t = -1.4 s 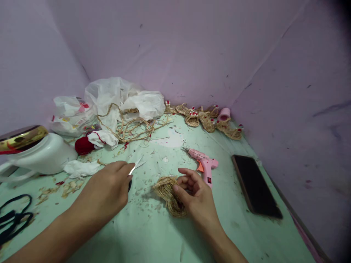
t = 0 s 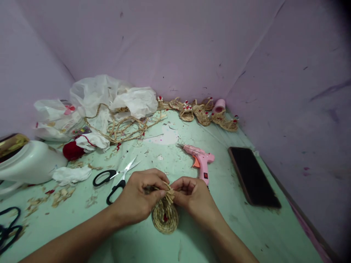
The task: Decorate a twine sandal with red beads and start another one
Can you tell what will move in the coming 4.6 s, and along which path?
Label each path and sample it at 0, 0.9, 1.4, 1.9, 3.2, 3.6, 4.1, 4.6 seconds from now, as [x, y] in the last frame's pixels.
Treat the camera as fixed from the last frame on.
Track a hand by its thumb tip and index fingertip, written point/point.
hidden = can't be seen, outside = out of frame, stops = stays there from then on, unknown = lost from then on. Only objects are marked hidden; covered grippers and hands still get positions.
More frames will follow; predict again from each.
woven twine sandal: [165, 212] [162, 221] [164, 218] [165, 226] [165, 219] [164, 232] stops
left hand: [165, 191]/[170, 197] [162, 194]/[169, 202] [163, 197]/[165, 204] [161, 201]/[159, 207] [157, 201]/[158, 209] [157, 209]/[156, 219] [155, 201]/[162, 194] [155, 204]/[156, 212]
right hand: [161, 199]/[170, 192] [164, 205]/[168, 197] [163, 210]/[168, 197] [168, 209]/[170, 201] [168, 202]/[167, 201] [164, 214]/[164, 212] [169, 206]/[159, 213] [165, 209]/[161, 213]

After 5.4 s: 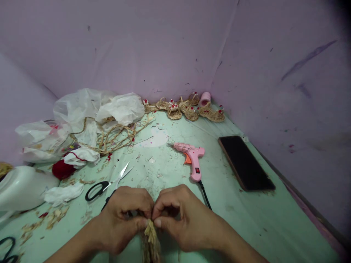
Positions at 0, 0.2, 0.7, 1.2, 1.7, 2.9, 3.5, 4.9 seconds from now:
woven twine sandal: [151, 243] [144, 244] [139, 247] [139, 249] [139, 251] [142, 226] [138, 229] [149, 229]
left hand: [153, 219]/[147, 227] [148, 214]/[144, 220] [148, 231]/[145, 223] [146, 232]/[145, 220] [146, 231]/[144, 222] [150, 202]/[153, 183] [150, 214]/[153, 196] [144, 209]/[150, 209]
right hand: [160, 221]/[153, 230] [157, 215]/[149, 225] [157, 228]/[151, 237] [155, 226]/[148, 235] [154, 225]/[156, 234] [160, 197]/[155, 202] [152, 198]/[157, 194] [152, 207]/[154, 195]

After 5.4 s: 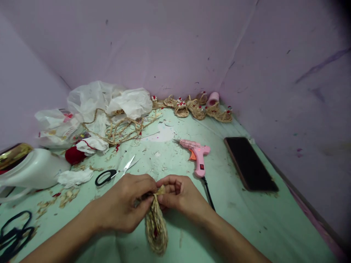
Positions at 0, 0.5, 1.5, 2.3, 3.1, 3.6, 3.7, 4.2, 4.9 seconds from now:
woven twine sandal: [156, 224] [157, 175] [150, 190] [157, 177] [155, 185] [153, 189] [153, 189] [153, 192] [151, 192]
left hand: [150, 198]/[157, 199] [167, 194]/[158, 158] [154, 211]/[170, 186] [157, 187]/[162, 160] [150, 184]/[152, 169] [147, 181]/[148, 179] [145, 182]/[147, 184] [147, 178]/[149, 178] [145, 177]/[144, 174]
right hand: [154, 200]/[157, 188] [163, 177]/[164, 179] [166, 192]/[164, 195] [164, 186]/[167, 188] [167, 178]/[161, 166] [166, 180]/[160, 176] [165, 179]/[160, 177] [162, 181]/[161, 176] [160, 182]/[158, 175]

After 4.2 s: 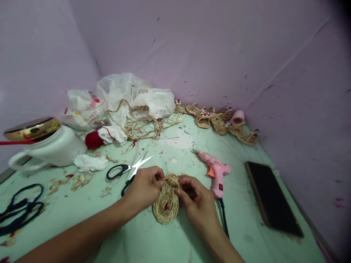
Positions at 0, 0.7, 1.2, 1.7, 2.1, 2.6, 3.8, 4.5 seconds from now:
woven twine sandal: [167, 199] [167, 199] [167, 207] [168, 201] [167, 196] [167, 197] [167, 197] [167, 193]
left hand: [163, 182]/[165, 183] [163, 181]/[161, 177] [168, 185]/[171, 189] [158, 190]/[165, 170] [164, 184]/[165, 181] [164, 184]/[164, 181] [165, 184]/[162, 179] [164, 180]/[163, 176]
right hand: [179, 190]/[178, 184] [177, 190]/[175, 182] [175, 191]/[171, 186] [178, 189]/[177, 184] [179, 184]/[179, 181] [179, 186]/[179, 184] [183, 187]/[177, 182] [182, 184]/[175, 177]

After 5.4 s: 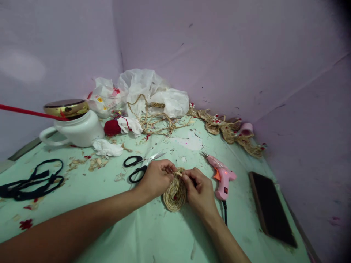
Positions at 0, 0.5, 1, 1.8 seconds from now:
woven twine sandal: [175, 191] [177, 189] [178, 182] [182, 186]
left hand: [173, 176]/[176, 174] [174, 176]/[176, 173] [175, 170]/[171, 165] [177, 167]/[176, 170]
right hand: [183, 175]/[179, 178] [199, 171]/[195, 169] [213, 170]/[209, 173] [186, 184]/[183, 190]

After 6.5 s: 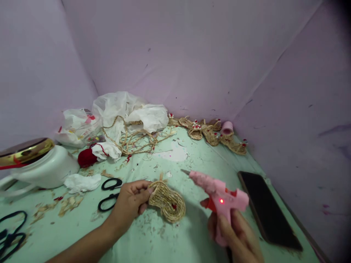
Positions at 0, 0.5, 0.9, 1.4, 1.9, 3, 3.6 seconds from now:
woven twine sandal: [167, 202] [158, 218] [160, 213] [172, 203] [170, 197] [169, 213] [170, 213]
pink hot glue gun: [220, 196] [218, 187] [217, 191] stops
left hand: [157, 188]/[156, 194] [156, 183]/[158, 192] [154, 182]/[157, 188] [154, 187]/[162, 191] [154, 185]/[155, 197] [159, 199]/[159, 196] [162, 199]/[159, 194]
right hand: [218, 214]/[206, 207] [227, 201]/[227, 195] [183, 211]/[182, 227] [180, 207]/[181, 205] [200, 194]/[198, 182] [169, 216]/[167, 209] [169, 215]/[169, 209]

